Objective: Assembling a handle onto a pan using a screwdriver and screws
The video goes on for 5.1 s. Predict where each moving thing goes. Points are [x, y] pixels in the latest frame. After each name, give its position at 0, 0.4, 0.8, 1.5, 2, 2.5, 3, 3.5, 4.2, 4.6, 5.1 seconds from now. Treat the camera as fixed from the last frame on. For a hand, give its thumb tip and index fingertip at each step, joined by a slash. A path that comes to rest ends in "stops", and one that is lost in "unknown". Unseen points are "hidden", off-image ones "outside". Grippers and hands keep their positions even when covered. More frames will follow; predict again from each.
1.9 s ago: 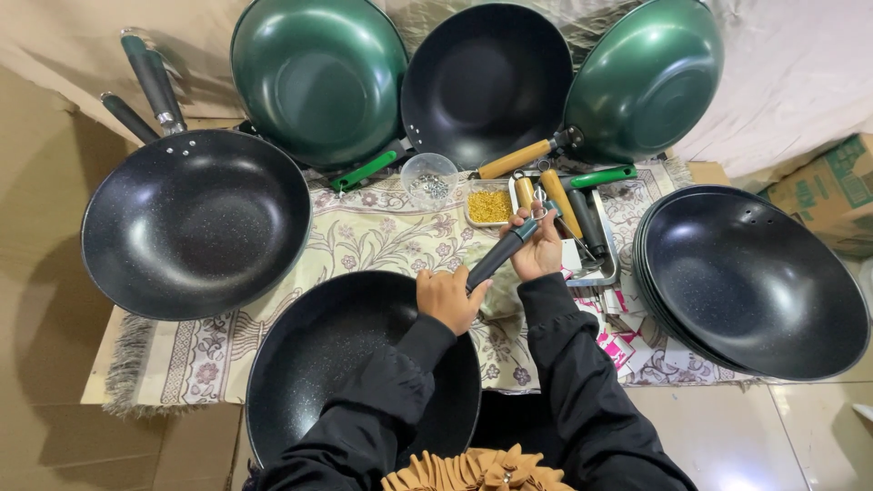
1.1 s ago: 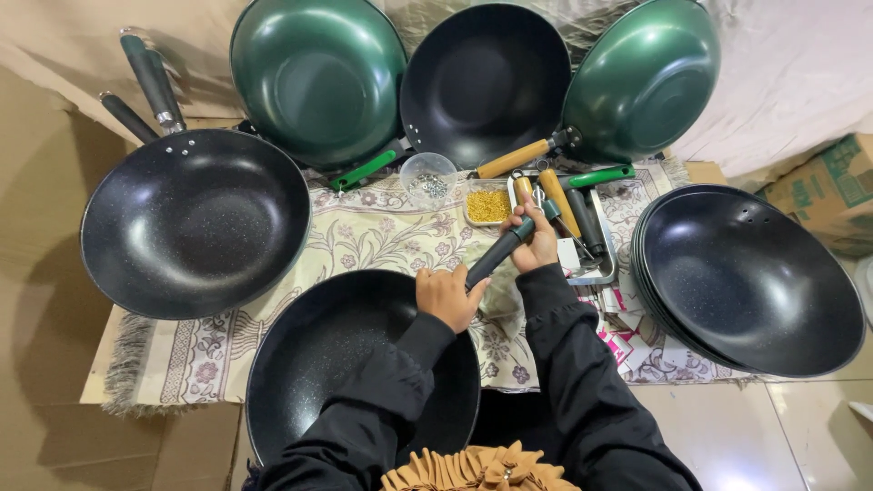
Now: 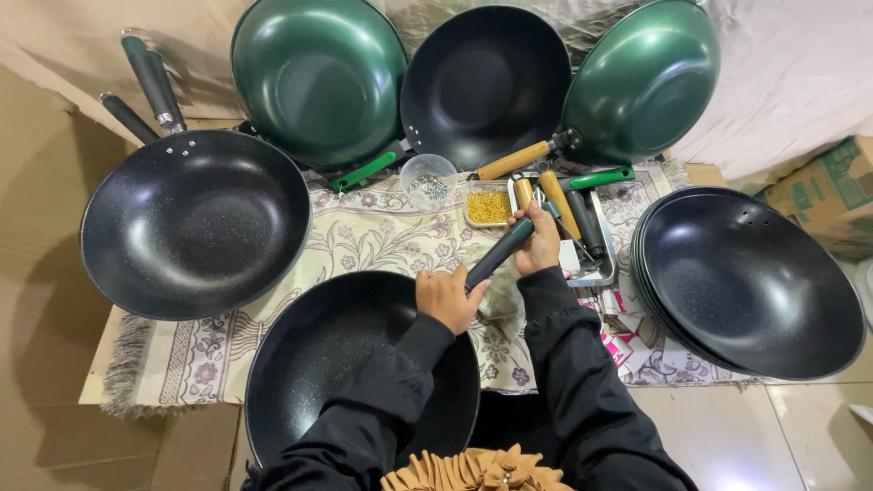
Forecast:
right hand: [535, 200]/[533, 211] [540, 205]/[527, 191] [547, 211]/[529, 191] [548, 208]/[534, 210] [528, 208]/[532, 215] [536, 204]/[524, 190] [558, 209]/[531, 192] [553, 208]/[535, 212] [554, 210]/[529, 198] [546, 208]/[530, 192] [532, 208]/[535, 192]

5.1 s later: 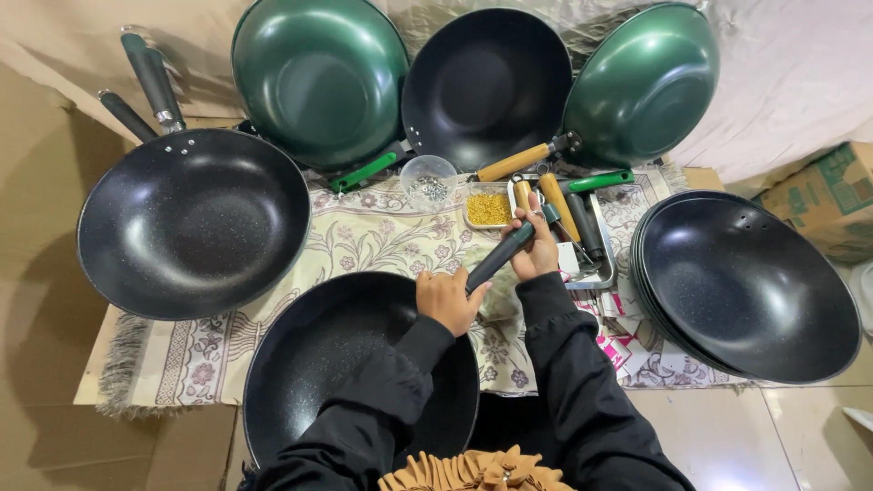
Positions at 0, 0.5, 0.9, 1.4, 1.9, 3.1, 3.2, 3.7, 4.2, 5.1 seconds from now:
left hand: [491, 287]/[462, 287] [490, 286]/[462, 287] [491, 286]/[463, 289] [491, 286]/[464, 289] [491, 287]/[463, 288] [493, 286]/[463, 289] [493, 287]/[463, 288] [493, 287]/[464, 287] [491, 287]/[466, 278] [487, 282]/[469, 270]
right hand: [530, 210]/[534, 194] [528, 208]/[527, 201] [553, 214]/[535, 196] [548, 207]/[537, 210] [532, 208]/[530, 207] [558, 214]/[529, 198] [552, 211]/[529, 195] [533, 209]/[531, 194] [556, 214]/[537, 206] [522, 211]/[526, 211]

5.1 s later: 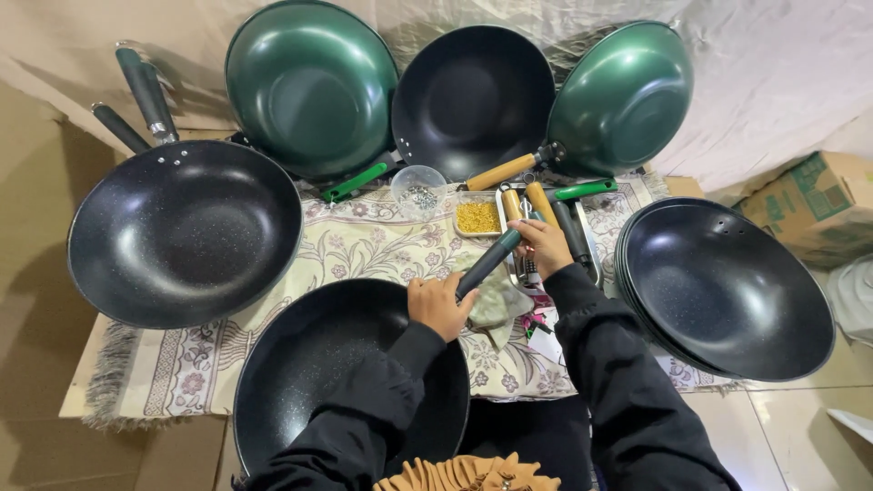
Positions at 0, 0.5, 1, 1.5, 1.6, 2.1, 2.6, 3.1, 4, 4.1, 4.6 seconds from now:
right hand: [510, 223]/[513, 224] [513, 220]/[506, 217] [541, 220]/[512, 207] [538, 221]/[522, 222] [531, 219]/[519, 221] [542, 223]/[515, 207] [531, 216]/[518, 224] [541, 216]/[513, 203] [544, 222]/[520, 212] [543, 222]/[523, 219] [543, 225]/[521, 205]

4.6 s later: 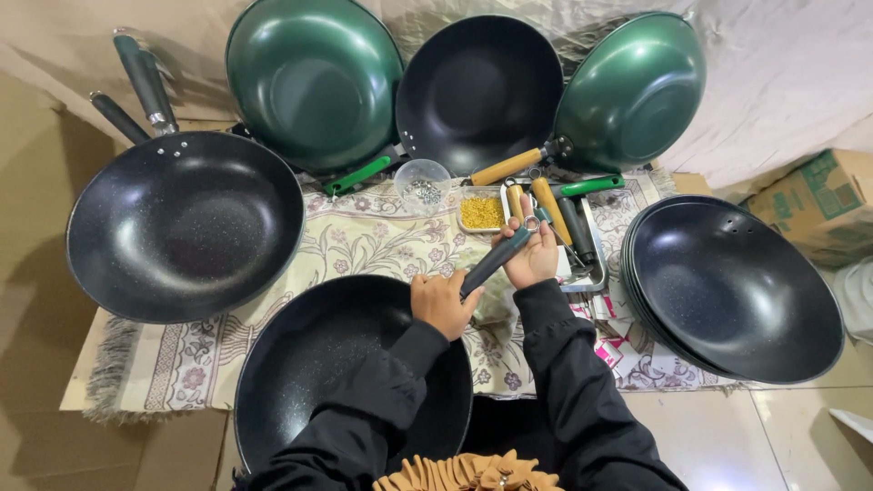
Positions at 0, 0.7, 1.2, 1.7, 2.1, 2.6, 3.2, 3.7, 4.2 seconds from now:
right hand: [547, 219]/[525, 198] [539, 210]/[527, 209] [527, 207]/[513, 198] [545, 218]/[522, 205] [550, 220]/[530, 217] [543, 215]/[527, 222] [536, 209]/[526, 225] [537, 211]/[524, 223] [537, 210]/[515, 218]

